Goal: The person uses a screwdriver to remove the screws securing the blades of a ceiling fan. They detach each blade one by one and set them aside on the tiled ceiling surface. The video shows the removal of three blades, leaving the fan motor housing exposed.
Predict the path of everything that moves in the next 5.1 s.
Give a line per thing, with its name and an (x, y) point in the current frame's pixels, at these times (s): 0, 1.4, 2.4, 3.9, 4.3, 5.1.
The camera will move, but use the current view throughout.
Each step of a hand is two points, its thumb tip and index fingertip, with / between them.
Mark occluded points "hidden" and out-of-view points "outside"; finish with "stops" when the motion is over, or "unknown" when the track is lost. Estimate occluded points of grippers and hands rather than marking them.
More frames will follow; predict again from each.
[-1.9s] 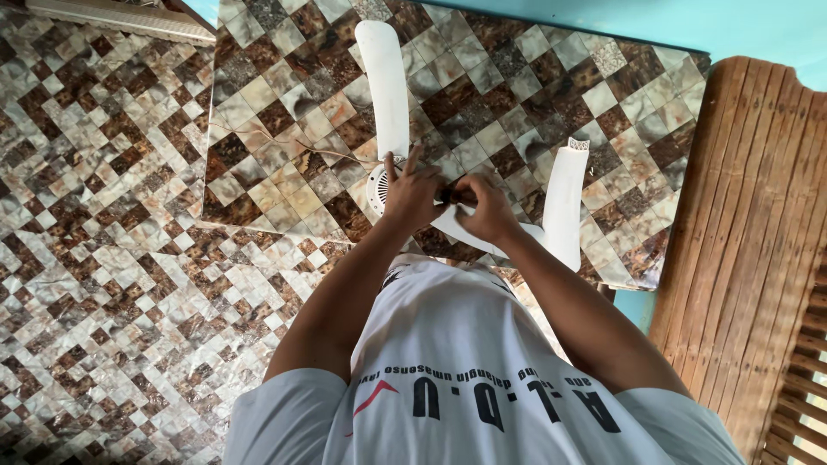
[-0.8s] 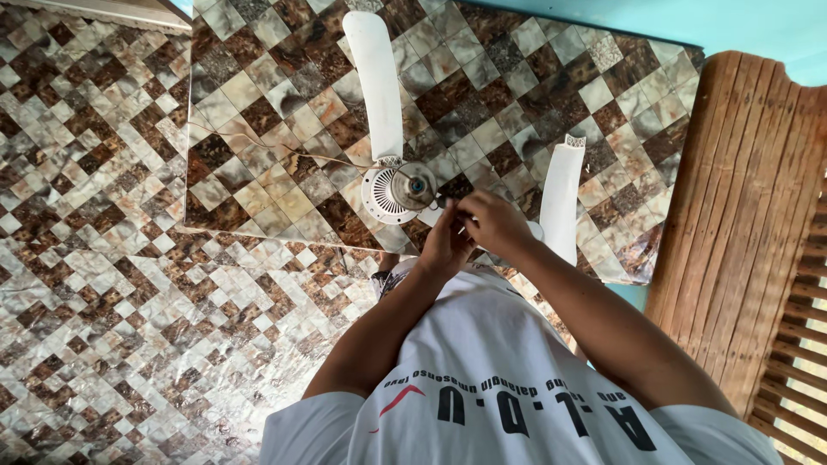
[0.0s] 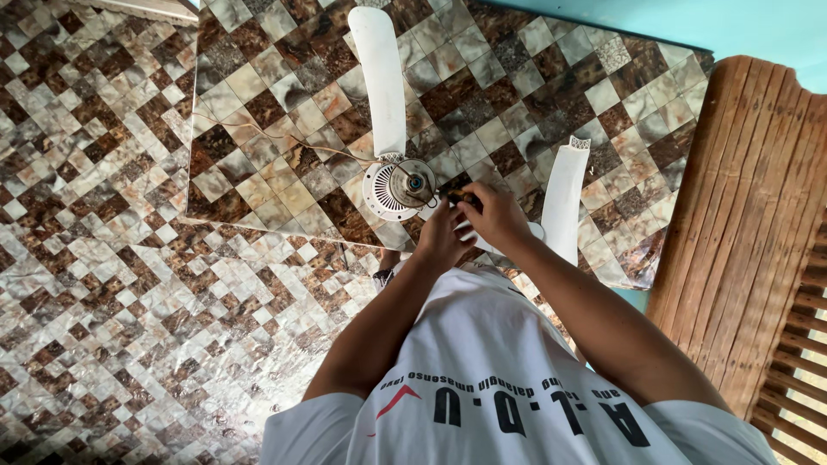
left hand: (451, 205)/(466, 212) (446, 203)/(457, 170) (439, 211)/(455, 170) (443, 216)/(445, 187) (446, 210)/(452, 177) (446, 206)/(458, 180)
right hand: (464, 208)/(464, 194) (450, 203)/(447, 188) stops

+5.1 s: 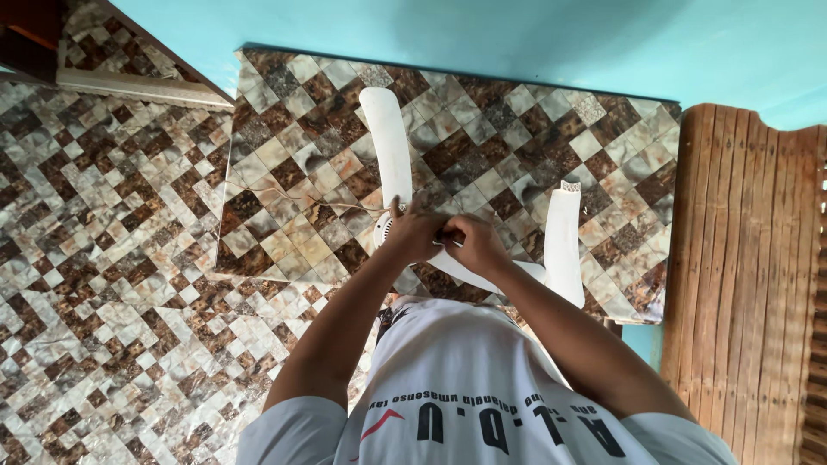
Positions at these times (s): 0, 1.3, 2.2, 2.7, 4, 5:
left hand: (444, 246)/(454, 220) (446, 254)/(448, 208) (447, 242)/(449, 201) (444, 240)/(445, 216) (445, 243)/(437, 223) (442, 245)/(442, 223)

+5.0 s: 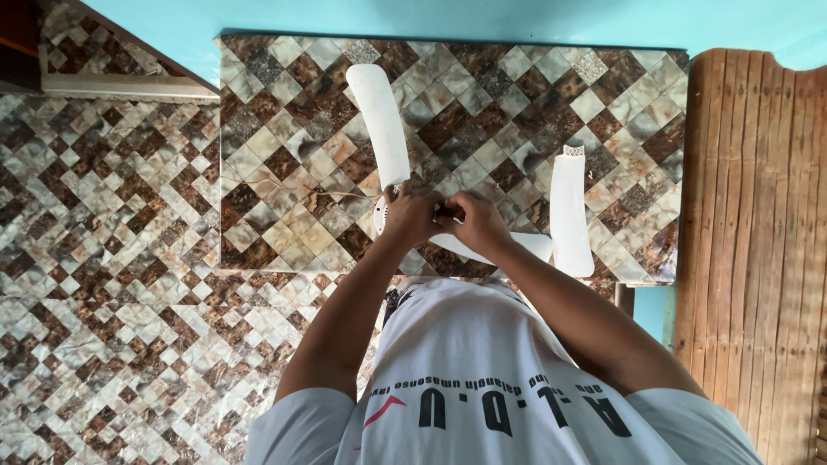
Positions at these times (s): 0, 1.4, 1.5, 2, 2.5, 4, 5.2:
black and yellow screwdriver: (446, 212) (501, 217) (504, 224) (516, 231) (473, 255) (540, 196) (480, 186)
white curved fan blade: (483, 251) (489, 242) (490, 243) (490, 248) (488, 247) (541, 198) (491, 191)
left hand: (444, 227)/(442, 204) (446, 243)/(445, 231) (441, 235)/(438, 221) (430, 228)/(425, 230) (439, 238)/(434, 239) (503, 165)/(499, 164) (405, 253)/(404, 251)
right hand: (443, 223)/(451, 206) (500, 226)/(506, 219) (505, 231)/(508, 227) (514, 244)/(520, 232) (479, 268)/(485, 246) (523, 207)/(543, 203) (470, 195)/(495, 195)

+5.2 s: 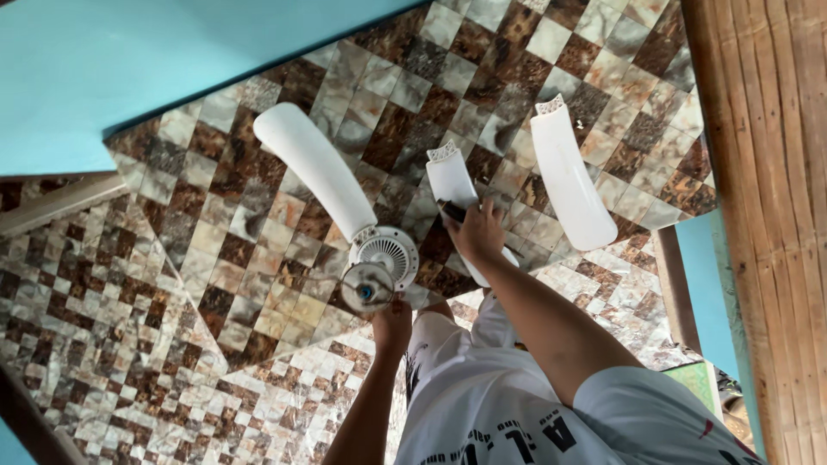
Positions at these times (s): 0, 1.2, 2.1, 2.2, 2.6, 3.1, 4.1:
black and yellow screwdriver: (452, 211) (522, 251) (417, 288) (415, 288) (414, 291) (414, 294) (416, 283)
white ceiling fan motor with attached blade: (381, 265) (359, 278) (374, 279) (375, 280) (378, 283) (376, 281) (383, 286)
white curved fan blade: (464, 216) (496, 249) stops
left hand: (403, 301)/(402, 297) (356, 298)/(347, 297) (376, 300)/(370, 290) (378, 299)/(371, 290) (380, 302)/(375, 292) (379, 300)/(373, 290) (386, 302)/(377, 290)
right hand: (445, 225)/(471, 213) (502, 267)/(519, 256) (415, 299)/(419, 277) (415, 300)/(418, 279) (414, 301)/(410, 283) (414, 303)/(412, 285) (427, 289)/(407, 286)

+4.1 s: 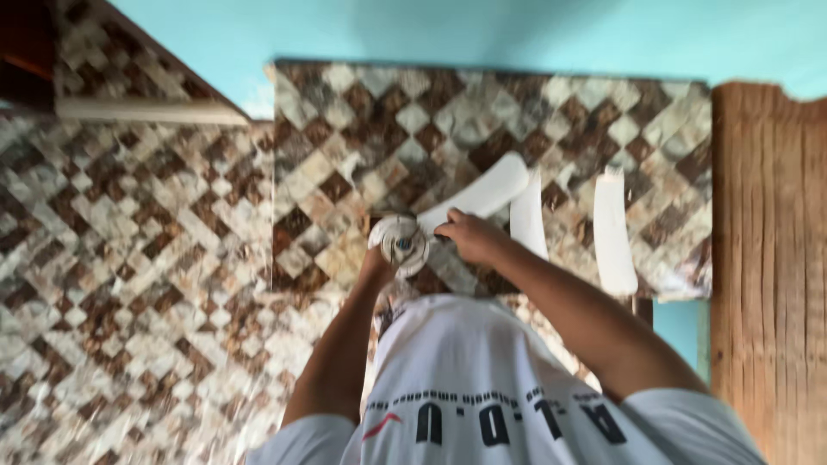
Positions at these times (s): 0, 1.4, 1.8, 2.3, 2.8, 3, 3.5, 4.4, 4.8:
left hand: (400, 254)/(396, 241) (434, 237)/(432, 204) (436, 239)/(440, 201) (437, 243)/(433, 222) (437, 239)/(440, 218) stops
right hand: (453, 239)/(437, 230) (432, 239)/(433, 213) (435, 238)/(431, 222) (433, 241)/(440, 224) (439, 234)/(443, 221) (440, 232)/(450, 218) (439, 232)/(442, 220) stops

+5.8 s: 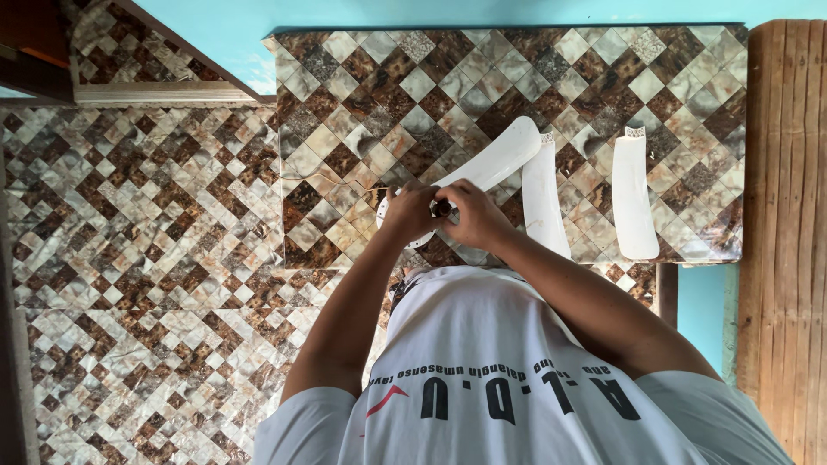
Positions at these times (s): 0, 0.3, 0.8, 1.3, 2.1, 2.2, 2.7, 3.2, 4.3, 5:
black and yellow screwdriver: (442, 208) (442, 211) (442, 207) (441, 210) (441, 211) (441, 206) (444, 210) (443, 211) (443, 208) (427, 198)
left hand: (443, 221)/(443, 199) (444, 223)/(442, 202) (442, 226)/(439, 198) (442, 221)/(441, 199) (443, 225)/(441, 202) (443, 224)/(438, 202) (442, 222)/(442, 199) (443, 221)/(440, 203) (447, 224)/(438, 204) (437, 211)/(428, 188)
right hand: (443, 219)/(443, 199) (444, 219)/(441, 203) (442, 218)/(447, 200) (444, 219)/(440, 205) (444, 222)/(440, 202) (441, 219)/(445, 201) (444, 215)/(445, 202) (442, 220)/(443, 203) (443, 218)/(448, 201) (469, 203)/(466, 188)

